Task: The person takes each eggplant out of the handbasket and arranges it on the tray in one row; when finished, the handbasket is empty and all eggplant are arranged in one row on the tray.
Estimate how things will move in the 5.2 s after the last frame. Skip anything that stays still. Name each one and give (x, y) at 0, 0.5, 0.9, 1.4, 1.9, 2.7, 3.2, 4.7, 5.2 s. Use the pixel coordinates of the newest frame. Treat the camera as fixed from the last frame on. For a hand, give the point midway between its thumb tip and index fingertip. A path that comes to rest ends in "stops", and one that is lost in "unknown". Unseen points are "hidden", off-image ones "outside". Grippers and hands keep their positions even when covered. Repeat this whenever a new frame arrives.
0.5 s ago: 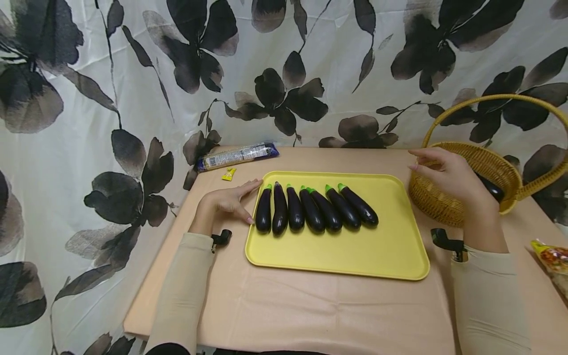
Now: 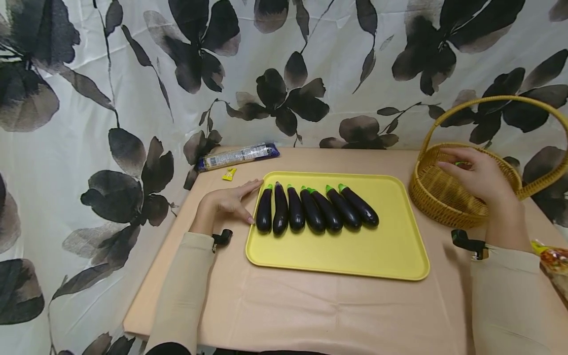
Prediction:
dark purple eggplant with green stem: (479, 182) (476, 181) (472, 182) (466, 188) (464, 186) (456, 175) (441, 177) (380, 196) hidden
right hand: (441, 156) (457, 164) (464, 171) (457, 176) (454, 175) (446, 167) (428, 171) (369, 194) unknown

